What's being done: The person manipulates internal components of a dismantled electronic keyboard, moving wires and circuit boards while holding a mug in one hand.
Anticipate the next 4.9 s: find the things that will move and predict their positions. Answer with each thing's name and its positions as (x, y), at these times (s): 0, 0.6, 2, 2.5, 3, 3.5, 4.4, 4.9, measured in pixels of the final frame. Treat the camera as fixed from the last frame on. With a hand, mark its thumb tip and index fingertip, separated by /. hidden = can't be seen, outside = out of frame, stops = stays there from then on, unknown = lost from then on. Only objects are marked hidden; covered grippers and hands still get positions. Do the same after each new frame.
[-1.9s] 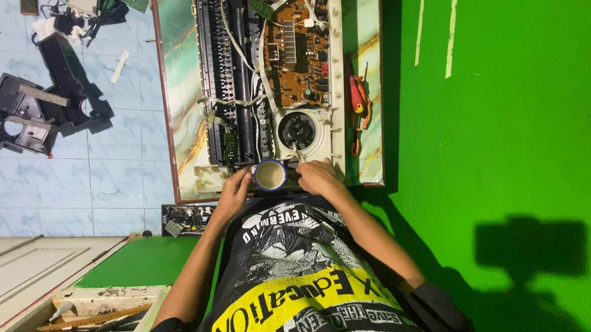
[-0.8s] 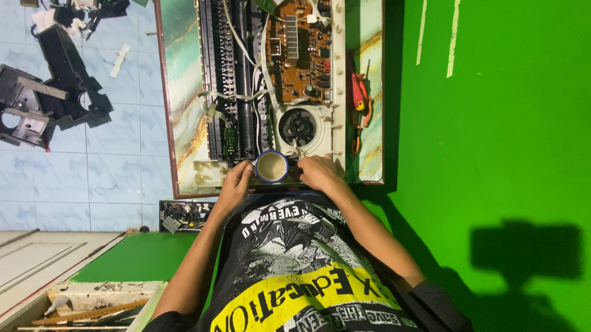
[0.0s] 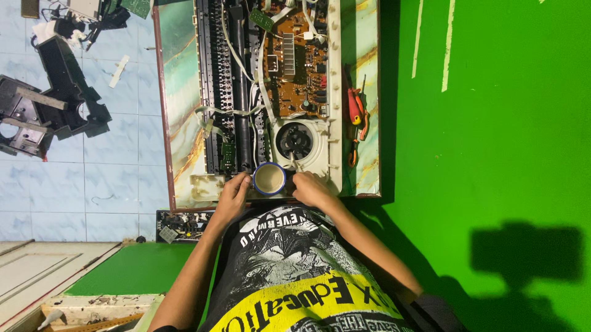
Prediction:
right hand: (298, 191)/(300, 187) (311, 186)/(313, 183) (303, 178)/(302, 175) (300, 187)/(304, 181) (304, 177)/(301, 168) (302, 188)/(304, 183) (312, 176)/(312, 176) (311, 178)/(310, 179)

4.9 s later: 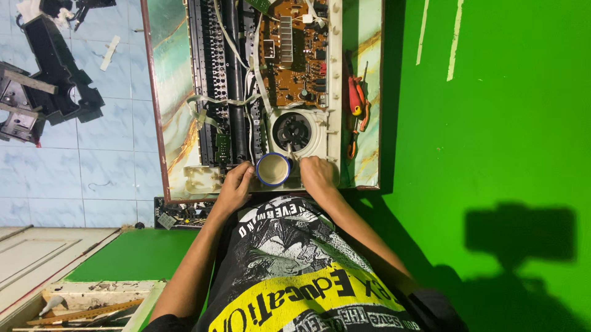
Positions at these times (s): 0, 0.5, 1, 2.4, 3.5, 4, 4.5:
blue-rimmed mug: (272, 170) (271, 168) (272, 170) (266, 170) (256, 168) (257, 163) (251, 156)
left hand: (253, 168)/(251, 176) (251, 167)/(249, 175) (251, 170)/(249, 178) (245, 171)/(244, 179) (235, 170)/(238, 176) (236, 166)/(237, 175) (231, 158)/(235, 164)
right hand: (309, 170)/(308, 172) (307, 169)/(307, 172) (300, 162)/(295, 162) (303, 166)/(303, 167) (289, 157)/(287, 154) (286, 152)/(277, 149) (285, 151)/(281, 150)

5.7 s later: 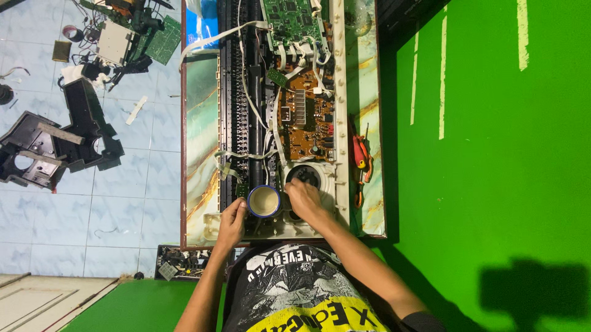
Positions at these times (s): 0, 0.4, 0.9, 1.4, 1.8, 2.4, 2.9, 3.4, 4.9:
blue-rimmed mug: (263, 201) (266, 200) (279, 193) (294, 182) (293, 176) (292, 185) (288, 197) (287, 200) (291, 212)
left hand: (244, 203)/(249, 210) (246, 201)/(248, 211) (260, 192)/(258, 202) (275, 182)/(273, 187) (275, 175)/(272, 183) (273, 183)/(270, 189) (272, 197)/(272, 201) (270, 198)/(273, 199) (275, 209)/(272, 213)
right hand: (296, 193)/(289, 189) (303, 206)/(301, 201) (324, 180)/(324, 178) (326, 167)/(324, 167) (323, 170)/(322, 172) (329, 196)/(327, 198) (321, 211)/(318, 213) (319, 209)/(317, 208) (318, 214)/(317, 216)

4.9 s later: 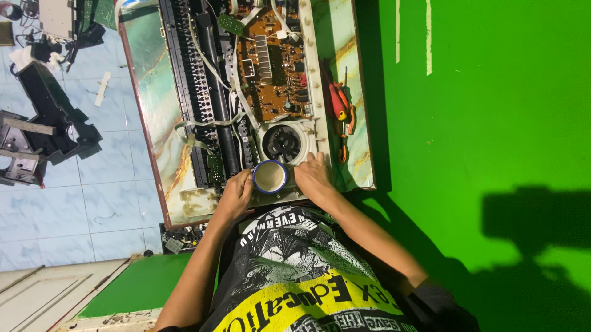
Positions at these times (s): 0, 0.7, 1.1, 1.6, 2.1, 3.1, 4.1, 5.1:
blue-rimmed mug: (270, 176) (268, 180) (266, 180) (268, 178) (266, 176) (276, 192) (283, 187) (283, 185)
small whitish cleaning wad: hidden hidden (290, 165) hidden hidden (279, 194) hidden hidden
left hand: (252, 176)/(250, 180) (250, 179)/(249, 183) (248, 180)/(245, 187) (249, 178)/(247, 182) (248, 175)/(248, 178) (261, 191)/(258, 196) (265, 187)/(263, 193) (264, 186)/(263, 191)
right hand: (301, 174)/(301, 176) (296, 179)/(291, 179) (303, 165)/(302, 168) (298, 165)/(291, 165) (301, 160)/(296, 162) (283, 196)/(282, 192) (327, 183)/(326, 185) (309, 190)/(310, 188)

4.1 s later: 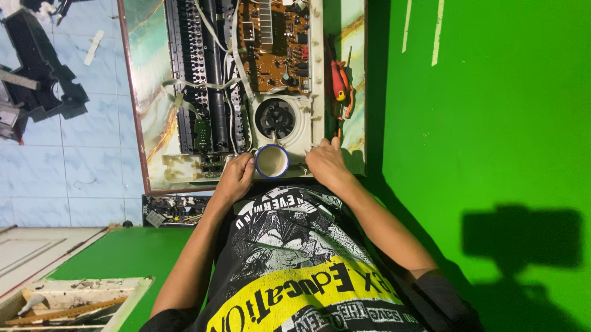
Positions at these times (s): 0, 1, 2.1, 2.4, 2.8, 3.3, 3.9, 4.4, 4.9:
blue-rimmed mug: (272, 161) (272, 160) (270, 161) (270, 162) (271, 160) (274, 157) (281, 143) (289, 131) (286, 130)
small whitish cleaning wad: hidden hidden hidden hidden hidden hidden (316, 127) (296, 127) (293, 128)
left hand: (253, 160)/(250, 166) (252, 158)/(251, 164) (250, 160)/(252, 164) (251, 158)/(249, 166) (252, 159)/(249, 166) (256, 155)/(255, 162) (263, 142)/(258, 150) (272, 129)/(268, 139) (271, 127)/(267, 136)
right hand: (317, 164)/(316, 166) (299, 170)/(300, 168) (300, 166)/(299, 165) (303, 167)/(303, 167) (297, 172)/(299, 165) (309, 166)/(313, 170) (313, 127)/(313, 126) (301, 129)/(299, 125) (297, 128)/(295, 125)

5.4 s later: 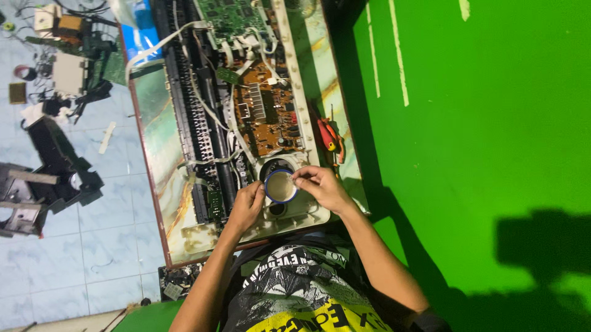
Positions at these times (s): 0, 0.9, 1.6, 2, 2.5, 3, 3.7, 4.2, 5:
blue-rimmed mug: (281, 186) (280, 183) (283, 184) (284, 184) (282, 185) (282, 186) (284, 178) (284, 177) (284, 170)
small whitish cleaning wad: (295, 179) (316, 174) hidden hidden hidden hidden (301, 145) (300, 138) (299, 127)
left hand: (263, 186)/(259, 195) (262, 184)/(259, 193) (266, 187)/(266, 197) (267, 187)/(268, 196) (265, 188)/(266, 198) (265, 190)/(265, 201) (267, 180)/(268, 191) (267, 180)/(269, 187) (268, 173)/(268, 182)
right hand: (297, 182)/(293, 179) (318, 176)/(313, 173) (314, 185)/(315, 182) (313, 193)/(316, 194) (317, 193)/(319, 194) (311, 190)/(315, 188) (315, 154)/(315, 154) (309, 162)/(311, 162) (308, 133)/(303, 132)

